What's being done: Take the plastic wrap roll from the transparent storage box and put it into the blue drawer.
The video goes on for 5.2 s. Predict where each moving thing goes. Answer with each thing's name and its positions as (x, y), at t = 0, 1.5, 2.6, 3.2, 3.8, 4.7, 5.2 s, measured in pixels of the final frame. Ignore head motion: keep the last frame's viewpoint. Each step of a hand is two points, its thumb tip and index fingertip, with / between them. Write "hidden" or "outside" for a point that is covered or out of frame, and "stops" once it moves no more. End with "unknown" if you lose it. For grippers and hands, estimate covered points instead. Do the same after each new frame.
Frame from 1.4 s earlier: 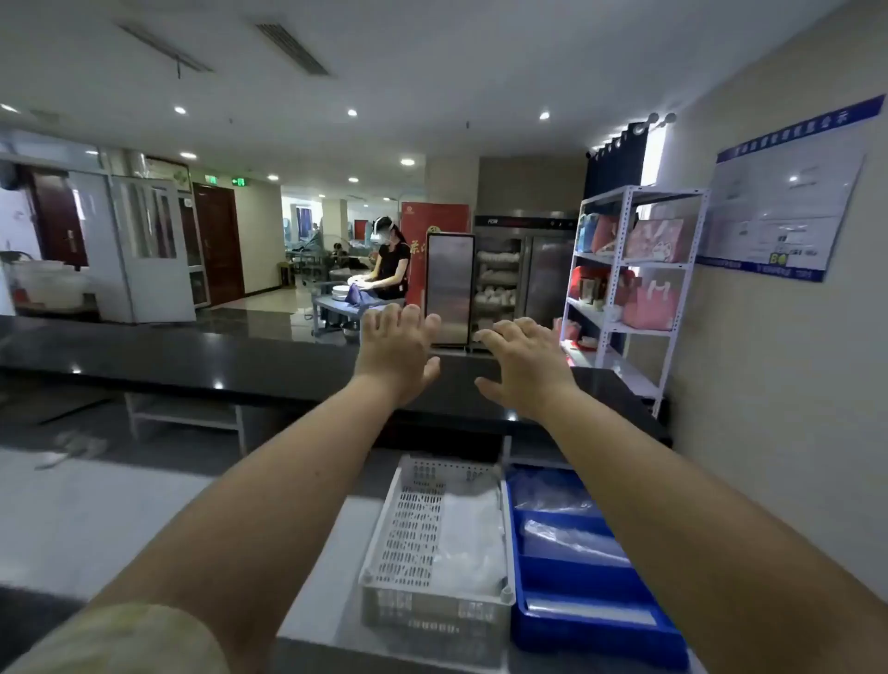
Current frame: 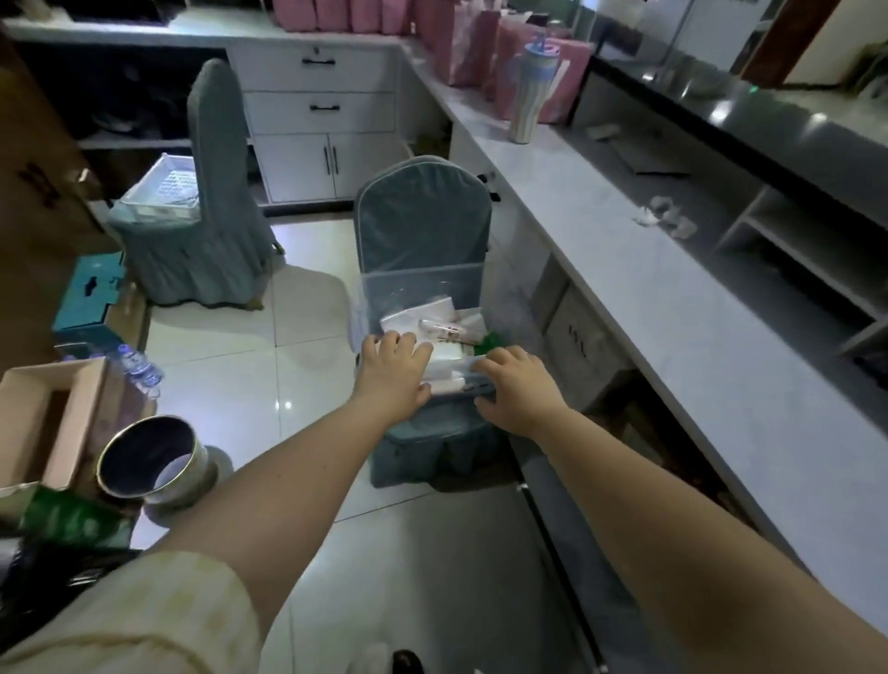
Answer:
white labeled plastic wrap roll: (447, 331) (447, 331) (452, 322) (483, 231) (514, 215) (569, 356) (698, 669)
white labeled plastic wrap roll: hidden (430, 320) (422, 364) (431, 266) (441, 223) (552, 277) (745, 547)
left hand: (426, 384)/(422, 349) (418, 309)/(424, 299) (422, 367)/(425, 352) (431, 277)/(428, 259) (440, 238)/(444, 216) (551, 292)/(577, 269) (737, 573)/(801, 561)
right hand: (479, 397)/(472, 363) (470, 298)/(463, 288) (456, 332)/(452, 319) (483, 245)/(480, 225) (509, 229)/(512, 207) (552, 368)/(578, 340) (659, 663)/(725, 651)

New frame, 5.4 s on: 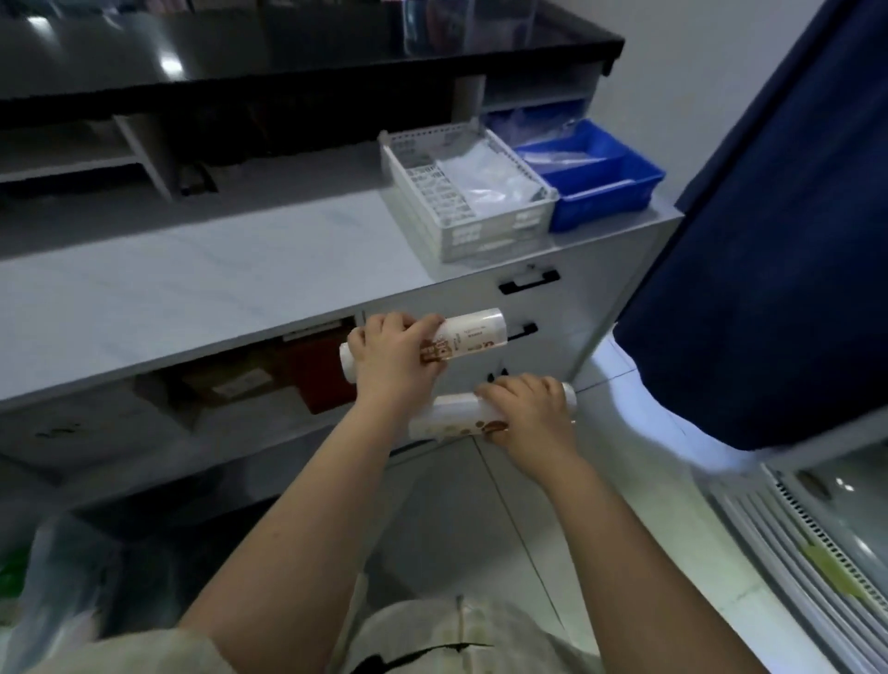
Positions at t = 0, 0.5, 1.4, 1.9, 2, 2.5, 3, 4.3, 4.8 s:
white labeled plastic wrap roll: (490, 411) (582, 347) (579, 190) (558, 205) stops
white labeled plastic wrap roll: (423, 345) (539, 265) (551, 127) (550, 138) (548, 140) (527, 135) (524, 132) (581, 148) (610, 178)
clear cling film roll with cardboard core: (599, 189) (599, 189) (599, 189) (599, 189) (599, 189) (599, 189) (606, 175) (634, 83) (630, 114)
left hand: (442, 361)/(438, 317) (551, 279)/(554, 245) (559, 134)/(561, 110) (555, 151)/(553, 126) (554, 154)/(549, 128) (534, 148)/(526, 121) (530, 145)/(524, 117) (590, 157)/(580, 131) (608, 167)/(594, 159)
right hand: (482, 432)/(476, 390) (587, 356)/(587, 317) (586, 170)/(581, 145) (582, 181)/(568, 161) (582, 182)/(568, 166) (561, 191)/(547, 192) (569, 190)/(556, 188) (622, 102)/(611, 73) (618, 132)/(605, 106)

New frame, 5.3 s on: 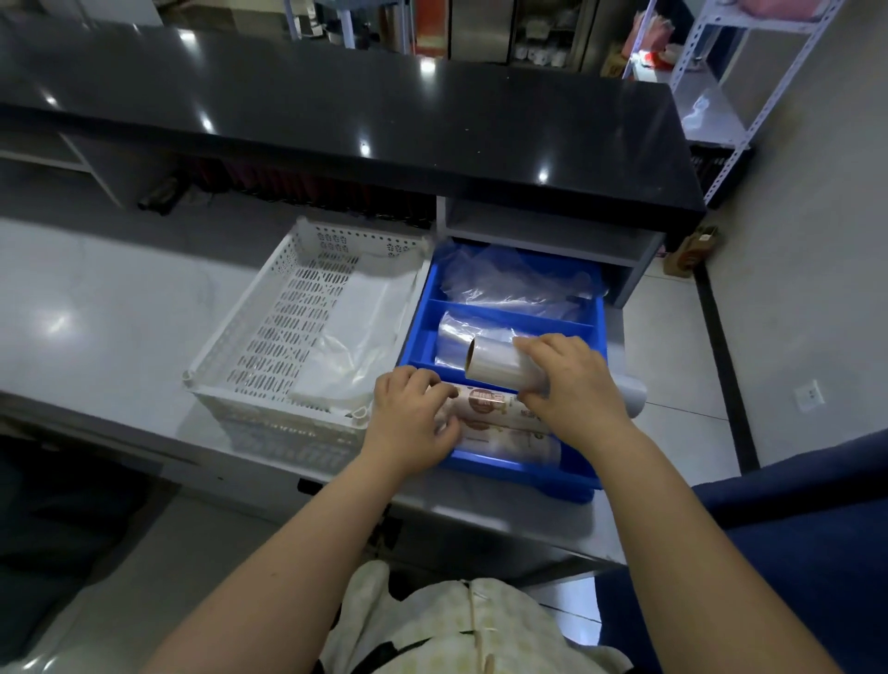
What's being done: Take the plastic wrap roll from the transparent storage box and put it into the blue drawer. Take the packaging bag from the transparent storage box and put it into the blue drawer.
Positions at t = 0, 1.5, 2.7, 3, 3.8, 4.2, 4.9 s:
left hand: (453, 418)/(449, 400) outside outside outside outside outside outside
right hand: (523, 392)/(520, 339) outside outside outside outside outside outside

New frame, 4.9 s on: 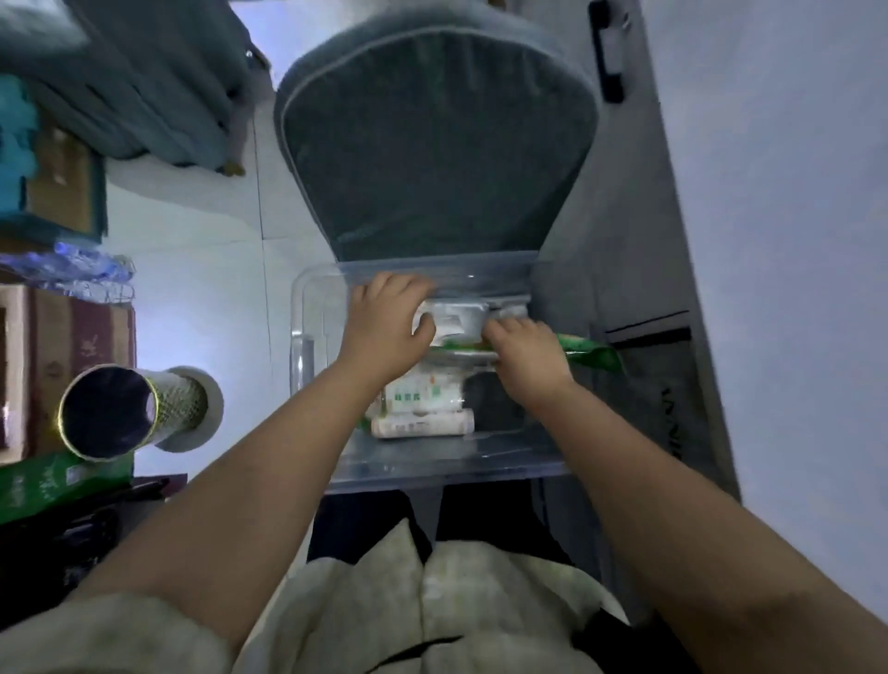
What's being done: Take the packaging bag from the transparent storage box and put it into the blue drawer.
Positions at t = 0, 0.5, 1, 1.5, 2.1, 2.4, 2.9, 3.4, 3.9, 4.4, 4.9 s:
green and white packaging bag: (513, 354) (767, 465) hidden hidden hidden hidden hidden hidden hidden hidden hidden
left hand: (426, 316)/(434, 287) (738, 221)/(832, 142) unknown
right hand: (514, 366)/(493, 342) (786, 455)/(796, 399) unknown

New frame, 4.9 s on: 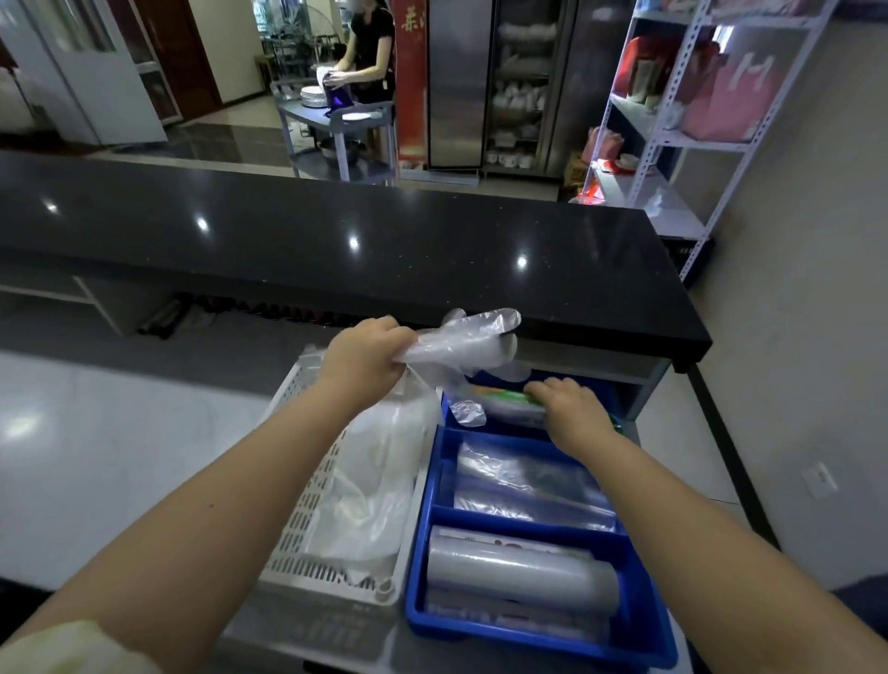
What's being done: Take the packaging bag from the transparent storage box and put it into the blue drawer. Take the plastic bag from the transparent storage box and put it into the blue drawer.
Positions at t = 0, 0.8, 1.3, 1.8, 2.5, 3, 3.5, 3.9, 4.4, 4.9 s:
green and white packaging bag: (534, 410) (531, 431) stops
clear disposable plastic gloves: (444, 354) (569, 387) (526, 414) (505, 405) hidden hidden hidden hidden hidden hidden
left hand: (397, 357)/(410, 343) (533, 389)/(542, 379) (510, 406)/(505, 400) (495, 396)/(494, 387) outside outside outside outside outside outside
right hand: (553, 418)/(527, 386) (650, 403)/(643, 392) (548, 416)/(541, 396) (519, 390)/(519, 381) outside outside outside outside outside outside

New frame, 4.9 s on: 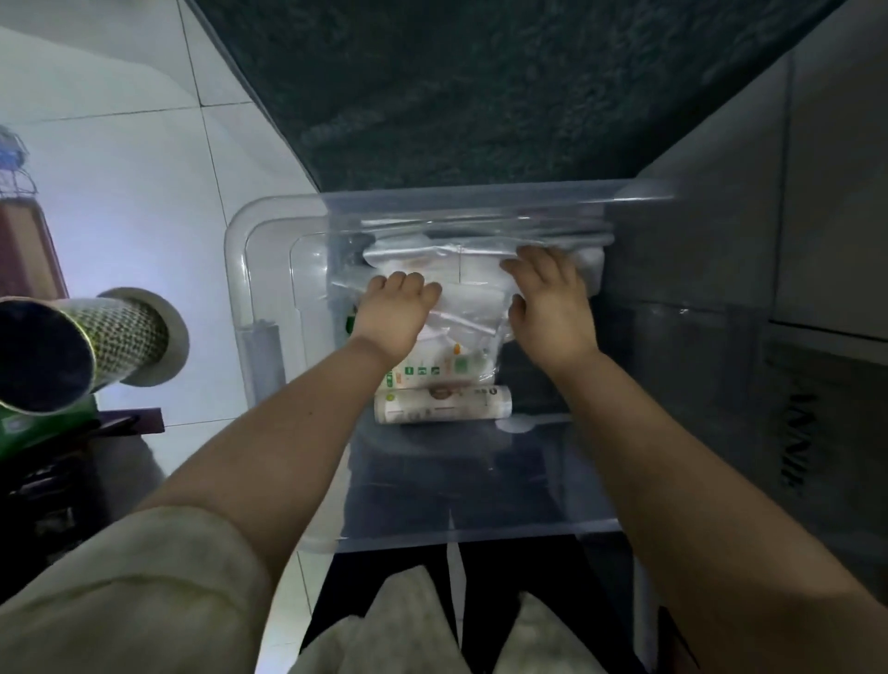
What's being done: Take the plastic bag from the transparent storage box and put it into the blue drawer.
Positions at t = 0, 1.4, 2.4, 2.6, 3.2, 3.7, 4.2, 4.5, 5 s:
folded translucent plastic bag: (430, 306) (637, 435) outside outside outside outside outside outside outside
left hand: (397, 319)/(425, 291) (611, 455)/(647, 428) outside outside outside outside outside outside outside
right hand: (527, 299)/(510, 261) (848, 587)/(822, 521) outside outside outside outside outside outside outside

